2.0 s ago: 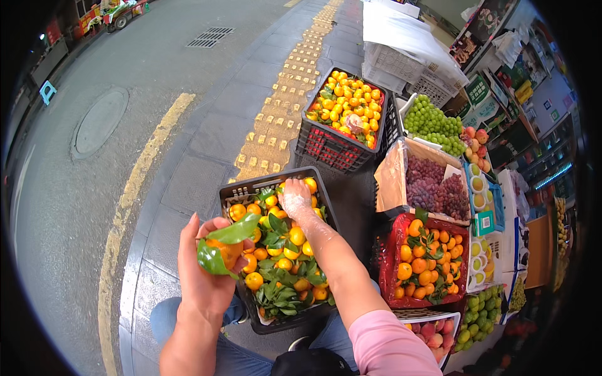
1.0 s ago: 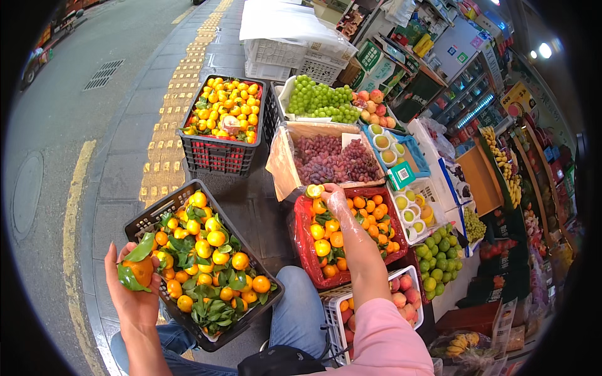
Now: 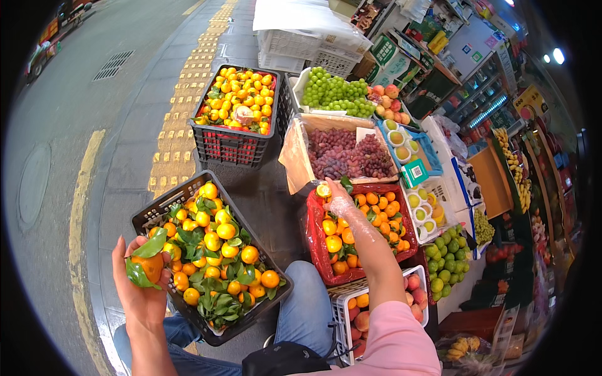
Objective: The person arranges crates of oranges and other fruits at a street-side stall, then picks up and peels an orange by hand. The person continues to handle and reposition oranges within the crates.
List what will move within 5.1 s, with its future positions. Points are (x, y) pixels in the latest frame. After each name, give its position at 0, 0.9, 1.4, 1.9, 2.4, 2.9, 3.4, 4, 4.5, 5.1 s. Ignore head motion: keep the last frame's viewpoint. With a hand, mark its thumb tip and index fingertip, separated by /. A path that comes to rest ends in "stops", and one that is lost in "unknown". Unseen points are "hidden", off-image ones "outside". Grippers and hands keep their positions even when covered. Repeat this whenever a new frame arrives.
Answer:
large leafy orange: (147, 266) (166, 249) (192, 247) (208, 250) (211, 256) (211, 255) (217, 257) (222, 265) stops
left hand: (119, 236)/(141, 240) (138, 233)/(173, 227) (166, 239)/(194, 234) (211, 265)/(191, 238) (215, 268)/(197, 245) (219, 268)/(201, 247) (222, 271)/(209, 248) (222, 275)/(213, 260) (222, 280)/(223, 257) (208, 275)/(218, 251)
right hand: (326, 205)/(329, 177) (221, 234)/(218, 204) (203, 264)/(198, 226) (220, 263)/(217, 232) (222, 268)/(216, 239) (222, 261)/(216, 235) (225, 263)/(220, 238) (234, 269)/(225, 247) (246, 268)/(231, 254) (258, 254)/(237, 246)

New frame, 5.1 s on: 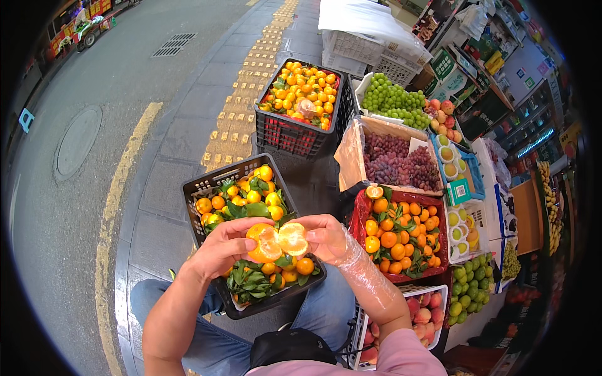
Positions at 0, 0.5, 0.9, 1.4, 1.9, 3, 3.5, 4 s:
large leafy orange: (271, 242) (267, 230) (264, 229) (265, 229) (267, 229) (238, 211) (196, 197) (196, 193)
left hand: (257, 243)/(270, 224) (263, 237)/(265, 212) (264, 234)/(261, 210) (265, 237)/(260, 215) (265, 239)/(262, 216) (243, 212)/(242, 193) (192, 191)/(197, 175) (194, 183)/(199, 174)
right hand: (306, 234)/(287, 224) (283, 243)/(283, 219) (283, 241)/(286, 219) (288, 227)/(285, 211) (288, 222)/(286, 210) (254, 211)/(249, 199) (203, 186)/(196, 176) (203, 184)/(193, 164)

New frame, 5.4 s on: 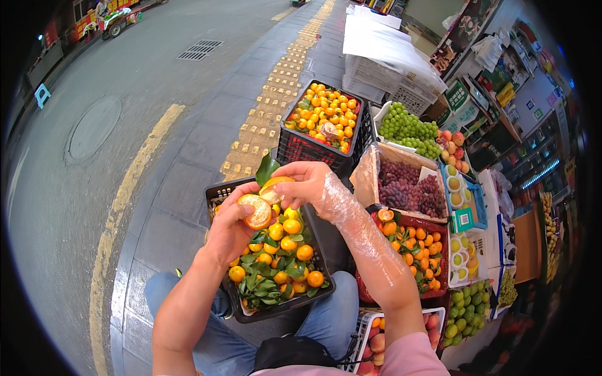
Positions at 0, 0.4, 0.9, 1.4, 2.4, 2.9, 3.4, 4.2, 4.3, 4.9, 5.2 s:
large leafy orange: (254, 211) (259, 210) (264, 213) (248, 210) (260, 227) stops
piece of orange peel: (277, 188) (282, 189) (292, 198) (343, 210) (380, 213) stops
left hand: (250, 205)/(259, 184) (254, 204)/(264, 185) (266, 215)/(266, 193) (246, 205)/(249, 192) (259, 224)/(260, 210) stops
right hand: (279, 181)/(274, 179) (287, 171)/(279, 182) (285, 186)/(280, 192) (346, 207)/(343, 204) (384, 219)/(385, 210) (383, 219)/(385, 211) (383, 217)/(389, 210) (386, 213)/(389, 204) (386, 214)/(389, 205) (381, 220)/(383, 211) (383, 221)/(384, 210)

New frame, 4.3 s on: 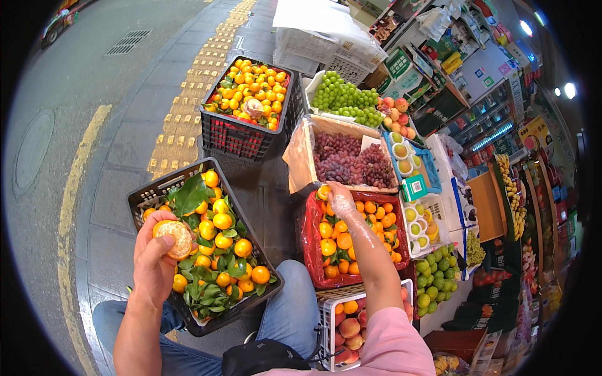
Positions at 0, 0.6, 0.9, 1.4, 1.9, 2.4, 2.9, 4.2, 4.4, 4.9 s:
large leafy orange: (172, 240) (175, 241) (170, 240) (168, 240) (166, 238) (133, 219) (108, 215) (126, 211) (129, 211) (116, 222)
left hand: (169, 237)/(172, 217) (173, 240)/(176, 219) (168, 238)/(171, 218) (163, 238)/(167, 217) (163, 235)/(168, 215) (120, 214)/(130, 194) (96, 209)/(104, 190) (113, 202)/(125, 188) (116, 207)/(127, 190) (105, 215)/(114, 199)
right hand: (328, 192)/(330, 181) (324, 198)/(325, 189) (325, 199)/(325, 187) (326, 199)/(324, 187) (326, 202)/(324, 187) (342, 174)/(351, 167) (180, 239)/(174, 230) (341, 260)/(343, 250) (313, 253)/(316, 241) (177, 282)/(168, 258)

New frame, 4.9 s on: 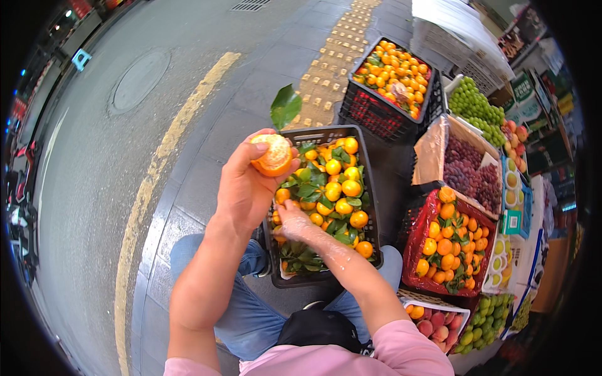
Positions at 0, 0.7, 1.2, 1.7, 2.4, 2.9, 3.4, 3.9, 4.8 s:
large leafy orange: (270, 154) (270, 150) (286, 155) (271, 160) (276, 155) (289, 157) (277, 161) (291, 158) (303, 161)
small orange: hidden (389, 225) (434, 270) (434, 270) hidden hidden hidden hidden hidden
small yellowish orange: hidden hidden hidden hidden hidden hidden (289, 222) (332, 214) hidden
left hand: (262, 144)/(272, 132) (261, 137)/(272, 128) (278, 143)/(287, 133) (260, 151)/(271, 139) (268, 143)/(280, 134) (281, 144)/(292, 135) (267, 148)/(280, 137) (281, 144)/(293, 135) (291, 151)/(303, 139)
right hand: (278, 231)/(279, 206) (374, 237)/(390, 217) (369, 244)/(374, 231) (287, 221)/(292, 205) (418, 233)/(416, 229) (352, 227)/(353, 220) (289, 225)/(292, 219) (338, 206)/(330, 205) (319, 220)/(318, 215)

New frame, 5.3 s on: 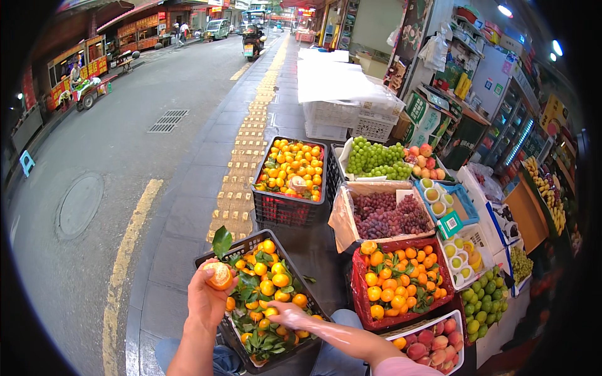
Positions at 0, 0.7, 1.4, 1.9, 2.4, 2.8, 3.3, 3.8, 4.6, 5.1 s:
large leafy orange: (218, 275) (226, 280) (222, 280) (224, 279) (232, 279) (228, 278) (230, 277) (229, 278) (218, 277) (220, 277)
small leafy orange: hidden hidden hidden hidden hidden hidden hidden (349, 297) (404, 286) (397, 278)
left hand: (210, 269)/(214, 260) (219, 273)/(222, 265) (215, 274)/(218, 265) (218, 273)/(221, 264) (225, 275)/(229, 264) (221, 272)/(224, 262) (223, 271)/(227, 261) (223, 272)/(227, 263) (210, 269)/(216, 260) (213, 269)/(218, 260)
right hand: (271, 319)/(269, 307) (315, 311)/(314, 299) (300, 330)/(298, 312) (327, 305)/(335, 297) (390, 283)/(396, 274) (289, 323)/(291, 310) (307, 330)/(298, 313) (351, 298)/(348, 291) (398, 294)/(409, 278) (394, 286)/(400, 270)

